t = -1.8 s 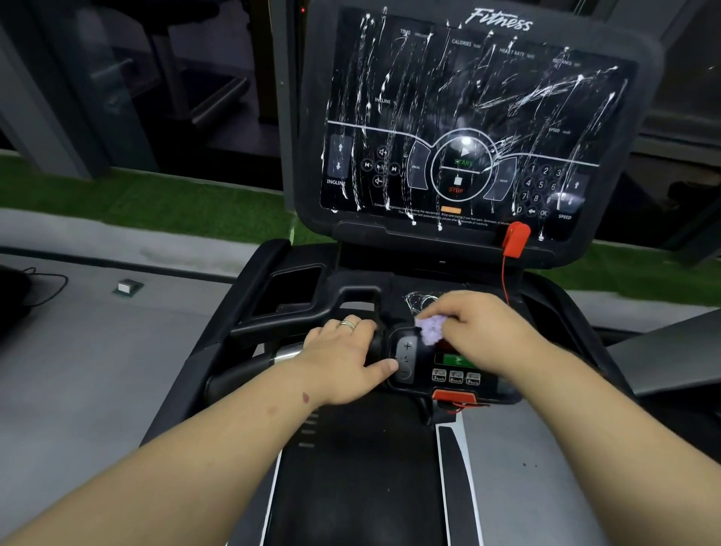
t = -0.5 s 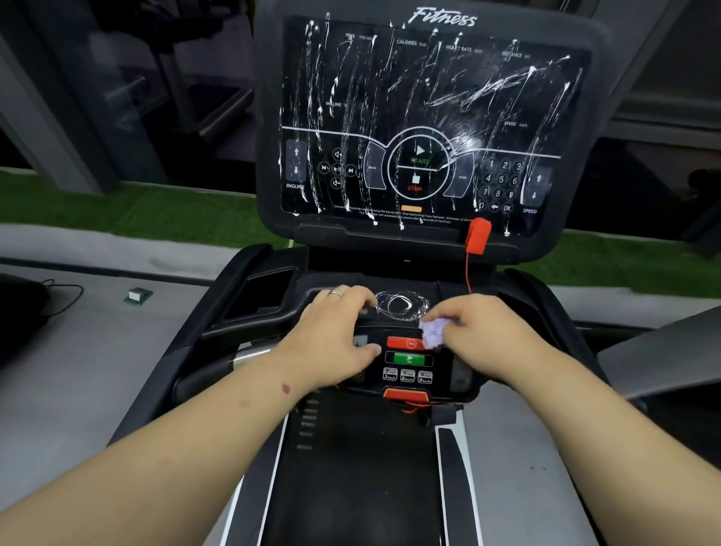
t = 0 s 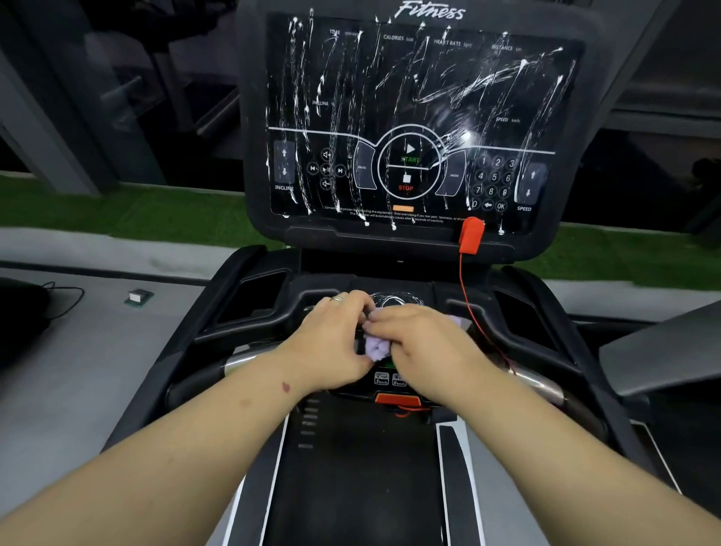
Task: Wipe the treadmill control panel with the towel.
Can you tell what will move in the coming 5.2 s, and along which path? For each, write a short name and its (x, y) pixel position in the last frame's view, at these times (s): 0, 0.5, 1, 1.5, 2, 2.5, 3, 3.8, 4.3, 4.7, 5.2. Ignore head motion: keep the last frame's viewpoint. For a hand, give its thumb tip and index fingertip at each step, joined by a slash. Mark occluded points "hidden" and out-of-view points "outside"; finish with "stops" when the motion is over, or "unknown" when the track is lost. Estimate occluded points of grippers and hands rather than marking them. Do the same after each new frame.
small purple towel: (377, 346) (394, 338) (414, 340) (412, 335) (437, 326) (430, 321) (392, 321) (397, 315) (413, 314) (398, 319) (407, 317)
left hand: (381, 355)/(373, 316) (373, 359)/(370, 312) (372, 358)/(373, 312) (395, 361)/(379, 324) (395, 362)/(379, 323) (383, 357)/(362, 323) (366, 345)/(345, 328) (365, 349)/(340, 324) stops
right hand: (400, 343)/(373, 348) (421, 349)/(393, 350) (431, 338)/(401, 334) (427, 332)/(396, 318) (452, 324)/(422, 324) (431, 318)/(415, 326) (401, 316)/(374, 316) (405, 310)/(379, 313) (413, 310)/(391, 316) (410, 314)/(381, 315) (413, 312)/(381, 312)

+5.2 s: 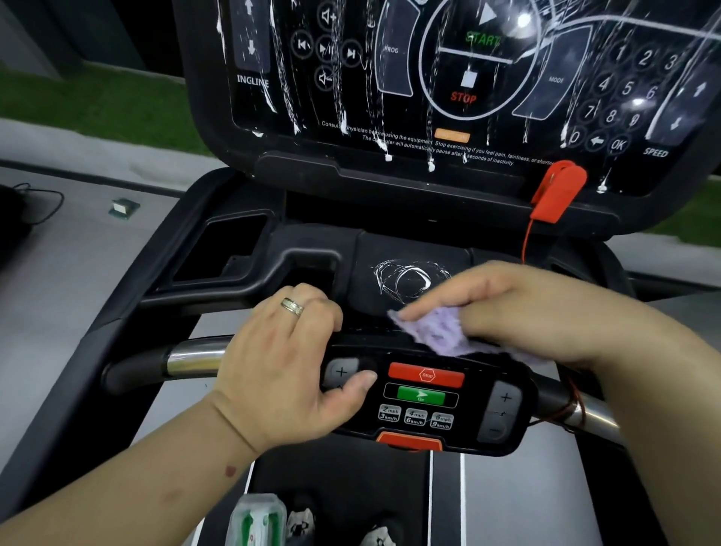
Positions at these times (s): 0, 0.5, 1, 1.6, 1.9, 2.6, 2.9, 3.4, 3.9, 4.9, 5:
small purple towel: (439, 331) (441, 337) (430, 340) (479, 276) (420, 315) (398, 312) (459, 318) (364, 307) (350, 305) (433, 359) (402, 358)
left hand: (368, 364)/(330, 325) (369, 362)/(332, 324) (369, 363)/(332, 324) (369, 365)/(331, 324) (368, 364)/(330, 324) (370, 365)/(331, 324) (369, 364)/(331, 323) (364, 356)/(326, 317) (361, 356)/(322, 314) (334, 361)/(300, 324) (334, 360)/(298, 325)
right hand: (449, 320)/(399, 320) (452, 320)/(399, 326) (440, 323)/(386, 328) (473, 264)/(448, 229) (452, 311)/(397, 313) (406, 321)/(388, 292) (444, 320)/(425, 305) (356, 316)/(337, 303) (339, 315)/(327, 294) (431, 374)/(418, 357) (410, 367)/(389, 349)

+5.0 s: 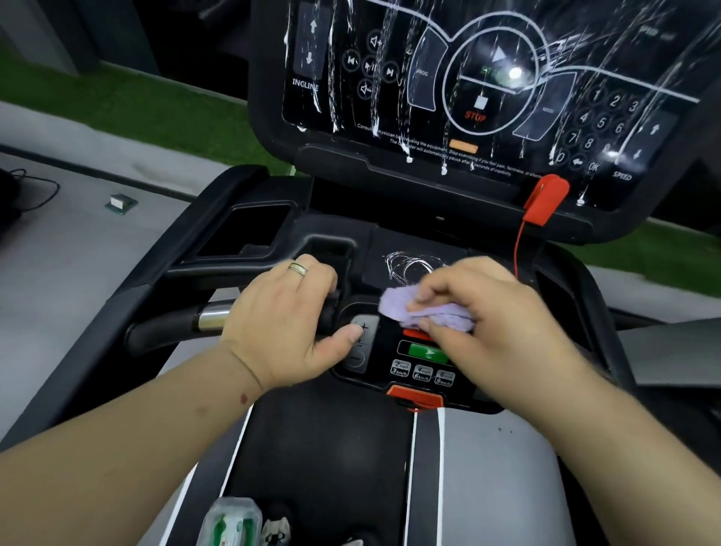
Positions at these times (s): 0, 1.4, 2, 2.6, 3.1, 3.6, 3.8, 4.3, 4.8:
small purple towel: (422, 311) (372, 285) (451, 297) (406, 279) (406, 262) (425, 272) (396, 266) (399, 275) (388, 259)
left hand: (357, 320)/(324, 292) (356, 322)/(323, 285) (356, 324)/(327, 295) (367, 284)/(356, 263) (368, 264)/(363, 227) (359, 267)/(363, 228) stops
right hand: (427, 321)/(413, 301) (370, 278)/(354, 283) (455, 307)/(422, 298) (415, 290)/(392, 271) (413, 276)/(399, 275) (433, 271)/(420, 265) (398, 264)/(392, 258) (418, 283)/(411, 284) (398, 264)/(396, 250)

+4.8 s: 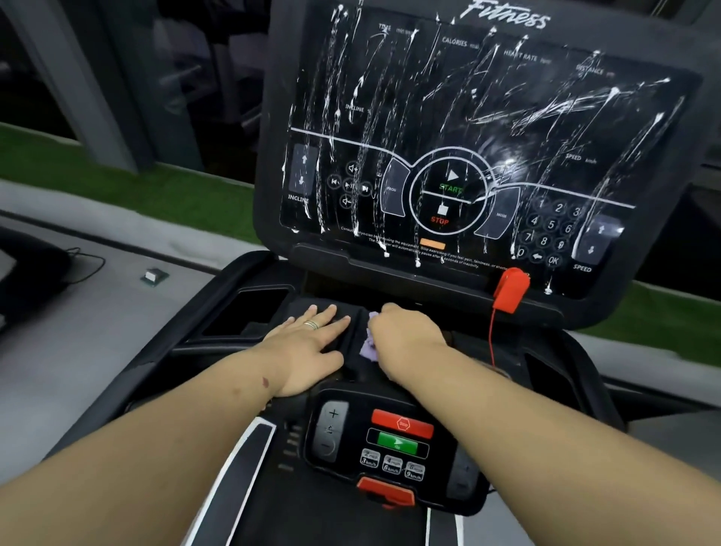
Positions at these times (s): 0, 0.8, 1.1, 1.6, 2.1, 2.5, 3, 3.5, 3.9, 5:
small purple towel: (371, 341) (376, 346) (378, 346) (394, 364) (390, 351) (369, 349) (396, 348) (378, 356) (383, 363) (410, 360)
right hand: (380, 346)/(379, 333) (393, 357)/(382, 343) (396, 358)/(388, 347) (411, 370)/(404, 376) (397, 360)/(404, 354) (371, 351)/(371, 344) (402, 369)/(406, 355) (386, 358)/(377, 367) (391, 377)/(374, 371) (423, 370)/(423, 380)

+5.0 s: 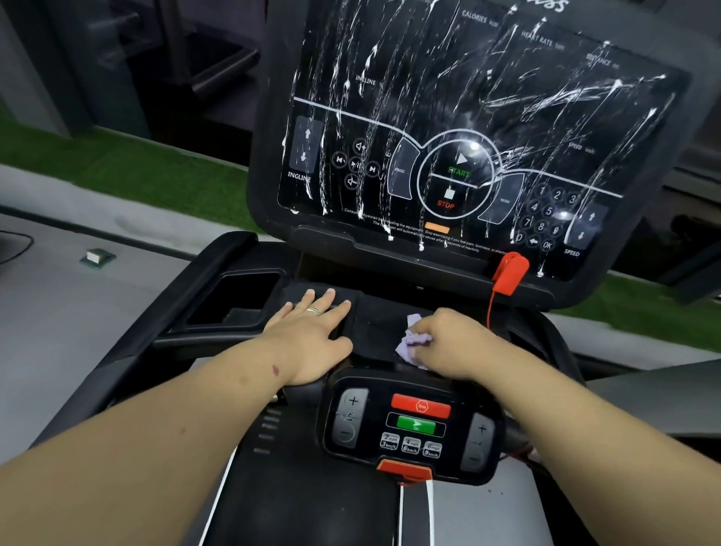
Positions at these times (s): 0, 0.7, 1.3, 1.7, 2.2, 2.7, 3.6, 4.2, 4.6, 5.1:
small purple towel: (412, 342) (430, 339) (425, 344) (412, 342) (422, 336) (413, 345) (428, 340) (392, 339) (392, 340) (411, 330)
right hand: (426, 352)/(426, 361) (449, 348)/(455, 348) (441, 356)/(450, 360) (427, 342)/(414, 335) (432, 347)/(426, 336) (429, 354)/(403, 343) (436, 339)/(443, 335) (406, 346)/(400, 331) (403, 347)/(398, 332) (421, 342)/(415, 337)

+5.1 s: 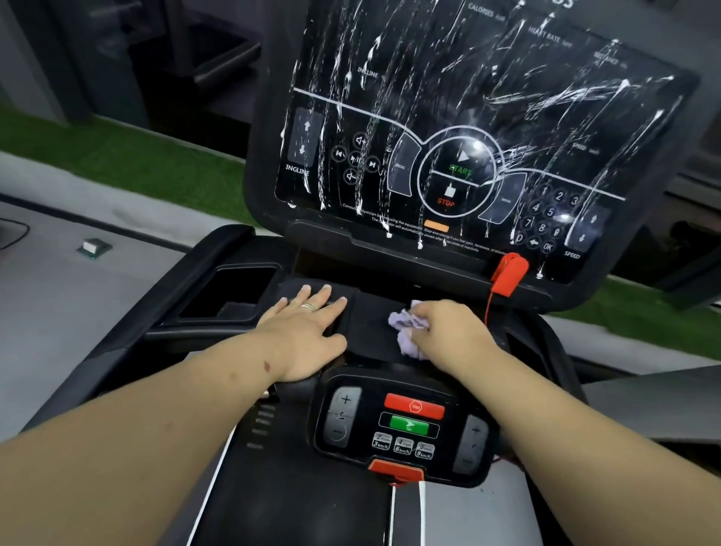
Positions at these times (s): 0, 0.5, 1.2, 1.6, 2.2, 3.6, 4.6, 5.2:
small purple towel: (408, 330) (423, 321) (376, 339) (371, 336) (434, 356) (439, 391) (479, 404) (448, 390)
right hand: (417, 342)/(411, 337) (450, 325)/(446, 321) (384, 359)/(373, 346) (382, 344)/(366, 340) (444, 362)/(440, 368) (447, 415)/(443, 412) (488, 430)/(474, 412) (456, 415)/(442, 400)

